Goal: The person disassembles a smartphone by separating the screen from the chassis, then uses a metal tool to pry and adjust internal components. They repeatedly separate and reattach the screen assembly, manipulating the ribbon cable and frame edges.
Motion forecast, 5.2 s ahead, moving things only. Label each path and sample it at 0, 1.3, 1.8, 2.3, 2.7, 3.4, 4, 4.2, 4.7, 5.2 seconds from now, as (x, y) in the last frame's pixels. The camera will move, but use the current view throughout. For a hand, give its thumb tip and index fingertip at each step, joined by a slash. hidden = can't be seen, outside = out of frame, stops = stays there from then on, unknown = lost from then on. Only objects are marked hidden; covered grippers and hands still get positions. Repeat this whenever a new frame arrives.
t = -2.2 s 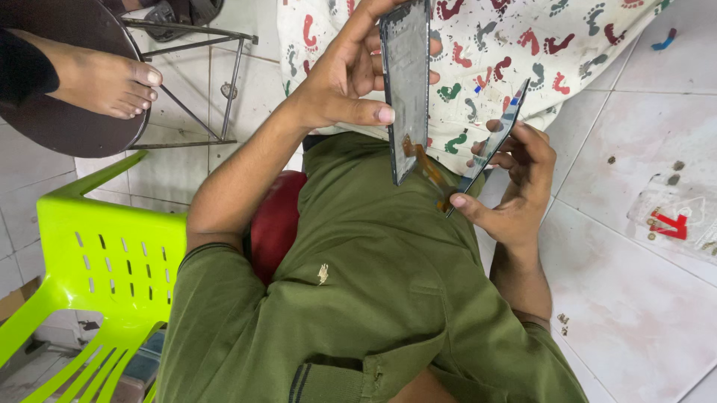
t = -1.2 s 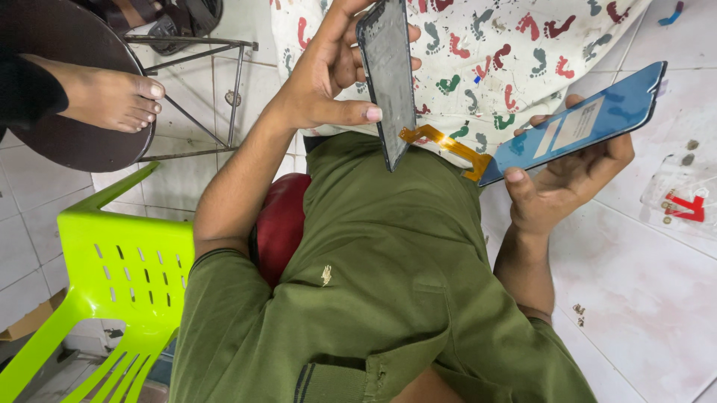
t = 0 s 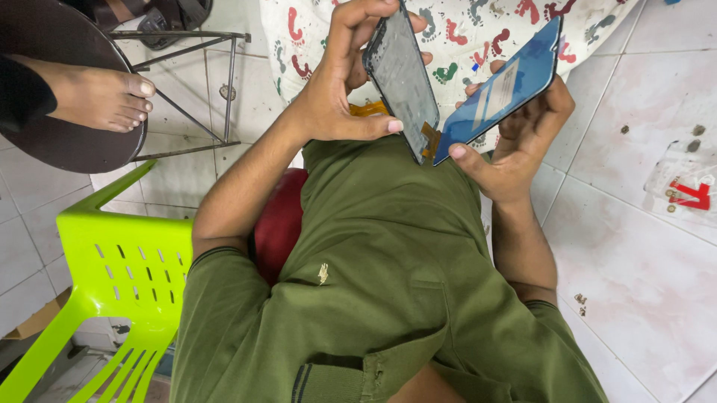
gray smartphone chassis: (401, 81) (409, 93) (415, 95) (412, 91) (413, 91) (451, 110) (451, 144) (436, 126) (417, 88) (418, 104)
replacement phone screen with orange ribbon cable: (501, 92) (467, 89) (434, 91) (424, 91) (423, 91) (458, 116) (451, 147) (436, 130) (417, 96) (417, 108)
left hand: (400, 120)/(385, 13) (407, 135)/(398, 35) (411, 134)/(409, 34) (410, 136)/(409, 34) (410, 138)/(416, 33) (420, 129)/(443, 87) (426, 149)/(438, 127) (408, 124)/(424, 108) (333, 42)/(341, 31) (325, 72)/(340, 53)
right hand: (453, 145)/(543, 77) (432, 150)/(513, 73) (412, 157)/(467, 84) (407, 152)/(436, 87) (398, 158)/(426, 97) (427, 140)/(456, 128) (437, 154)/(437, 159) (432, 150)/(441, 151) (493, 167)/(501, 136) (506, 163)/(509, 146)

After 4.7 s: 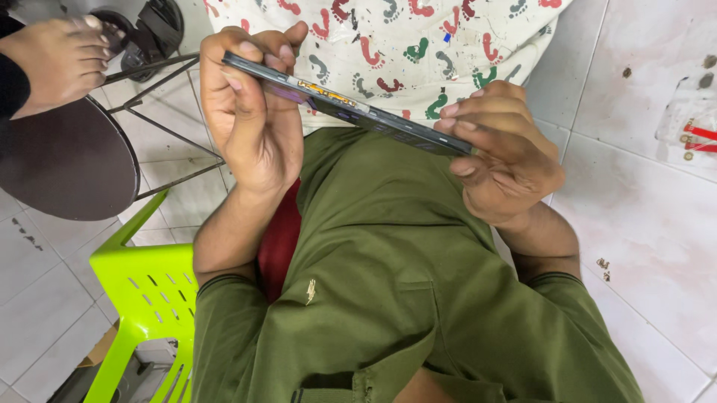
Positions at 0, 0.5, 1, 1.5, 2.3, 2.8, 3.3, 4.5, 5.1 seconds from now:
gray smartphone chassis: (347, 105) (351, 123) (352, 144) (360, 145) (384, 149) (377, 160) (368, 140) (357, 120) (360, 128)
replacement phone screen with orange ribbon cable: (350, 113) (351, 128) (352, 150) (361, 151) (385, 156) (378, 172) (365, 147) (355, 125) (359, 131)
left hand: (239, 85)/(253, 65) (239, 118)/(257, 89) (250, 147)/(251, 112) (297, 151)/(269, 112) (327, 156)/(303, 132) (348, 179)/(323, 158) (341, 134)/(325, 107) (297, 77)/(303, 75) (316, 95)/(311, 76)
right hand: (452, 168)/(458, 130) (463, 163)/(467, 142) (478, 173)/(481, 137) (473, 177)/(473, 158) (467, 168)/(500, 145) (433, 169)/(456, 141) (405, 173)/(445, 158) (389, 197)/(433, 116) (389, 202)/(443, 125)

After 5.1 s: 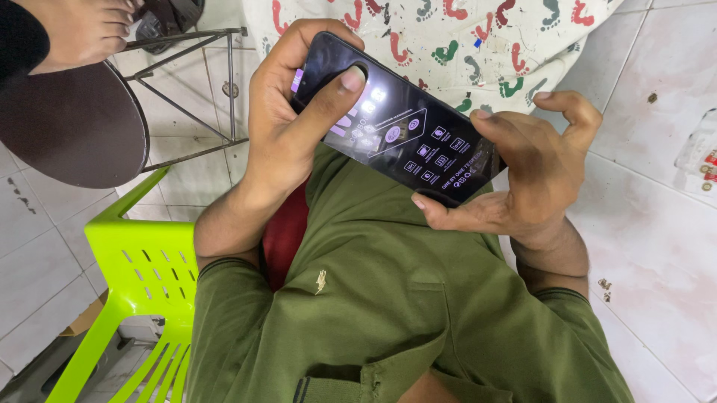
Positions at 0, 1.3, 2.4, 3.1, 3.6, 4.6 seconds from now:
gray smartphone chassis: (397, 119) (404, 152) (397, 147) (391, 179) (391, 187) (395, 186)
replacement phone screen with orange ribbon cable: (395, 121) (401, 156) (394, 152) (390, 182) (389, 189) (394, 189)
left hand: (358, 78)/(354, 59) (371, 122)/(367, 102) (350, 109)/(349, 85) (390, 157)/(390, 135) (394, 165)/(394, 145) (408, 170)/(404, 151)
right hand: (413, 197)/(483, 124) (417, 205)/(461, 146) (452, 201)/(482, 158) (456, 217)/(442, 203) (441, 214)/(434, 208) (430, 194)/(447, 214)

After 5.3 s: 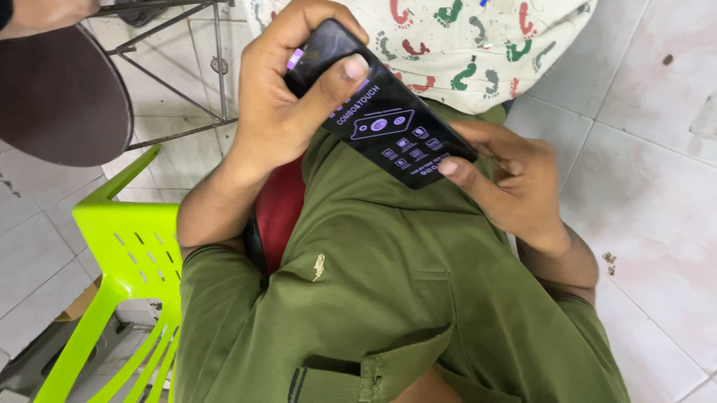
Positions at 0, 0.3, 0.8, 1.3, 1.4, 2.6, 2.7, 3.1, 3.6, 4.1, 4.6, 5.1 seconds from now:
gray smartphone chassis: (381, 107) (385, 124) (447, 162) (440, 146) (445, 153) (437, 137) (435, 138) (420, 136) (442, 117) (435, 135) (413, 150) (403, 144)
replacement phone screen with orange ribbon cable: (379, 112) (383, 130) (447, 168) (442, 165) (445, 170) (436, 145) (434, 146) (419, 143) (437, 123) (430, 144) (409, 156) (401, 152)
left hand: (362, 65)/(355, 51) (351, 83)/(340, 60) (445, 172)/(449, 138) (426, 168)/(426, 142) (431, 171)/(432, 146) (427, 146)/(426, 112) (437, 164)/(427, 111) (437, 159)/(409, 111) (388, 96)/(395, 56) (397, 111)/(414, 100) (398, 114)/(400, 102) (424, 179)/(433, 130)
right hand: (453, 165)/(455, 127) (459, 160)/(476, 137) (448, 181)/(473, 149) (473, 181)/(486, 165) (475, 183)/(490, 164) (473, 157)/(478, 124) (472, 160)/(478, 128) (444, 159)/(457, 122) (465, 138)/(487, 119) (455, 149)/(476, 127) (447, 173)/(463, 141) (449, 157)/(472, 137)

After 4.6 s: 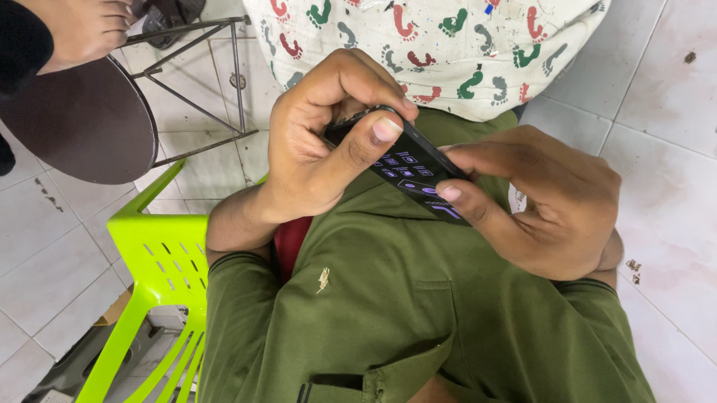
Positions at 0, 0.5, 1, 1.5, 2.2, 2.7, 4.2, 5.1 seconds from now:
gray smartphone chassis: (406, 162) (396, 156) (411, 186) (411, 189) (401, 192) (407, 197) (442, 132) (429, 147)
replacement phone screen with orange ribbon cable: (402, 168) (393, 164) (409, 195) (412, 196) (399, 199) (405, 203) (432, 142) (426, 152)
left hand: (387, 129)/(391, 115) (413, 193)/(421, 144) (440, 218)/(435, 178) (444, 217)/(433, 182) (430, 222)/(427, 186) (439, 219)/(429, 190) (426, 104)/(466, 18) (420, 169)/(409, 124)
right hand: (442, 184)/(457, 151) (444, 167)/(467, 146) (449, 188)/(474, 178) (450, 189)/(471, 165) (435, 205)/(456, 192) (445, 208)/(465, 190) (442, 147)/(490, 145) (462, 168)/(506, 162)

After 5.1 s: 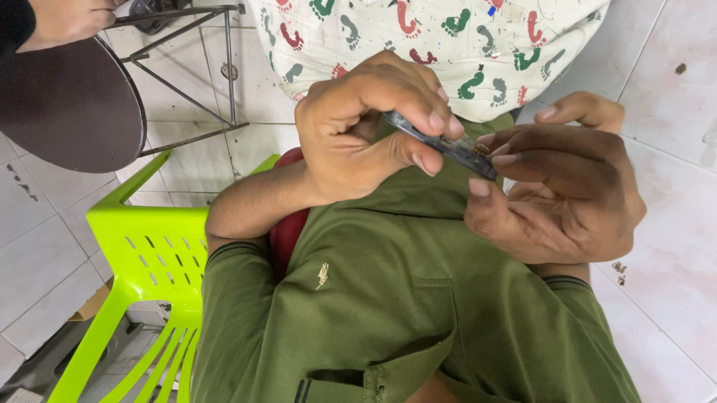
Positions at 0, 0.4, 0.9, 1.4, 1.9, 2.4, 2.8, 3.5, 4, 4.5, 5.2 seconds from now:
gray smartphone chassis: (444, 146) (451, 175) (444, 165) (439, 114) (418, 123) (378, 94) (370, 86) (363, 94) (350, 99) (348, 94) (383, 93)
replacement phone screen with orange ribbon cable: (440, 150) (445, 186) (439, 175) (437, 120) (415, 132) (375, 101) (368, 93) (360, 100) (347, 108) (345, 102) (379, 98)
left hand: (435, 167)/(426, 121) (440, 211)/(429, 162) (434, 192)/(425, 147) (438, 124)/(437, 89) (344, 109)/(354, 76) (259, 51)/(268, 18) (253, 44)/(261, 16) (247, 60)/(241, 19) (241, 71)/(219, 34) (238, 57)/(228, 15) (254, 25)/(289, 28)
right hand: (473, 168)/(519, 163) (466, 191)/(518, 186) (454, 189)/(512, 178) (442, 136)/(484, 111) (438, 163)/(471, 146) (445, 178)/(506, 132) (461, 189)/(497, 147) (492, 170)/(495, 154) (498, 179)/(494, 146) (489, 190)/(498, 150) (503, 224)/(519, 167)

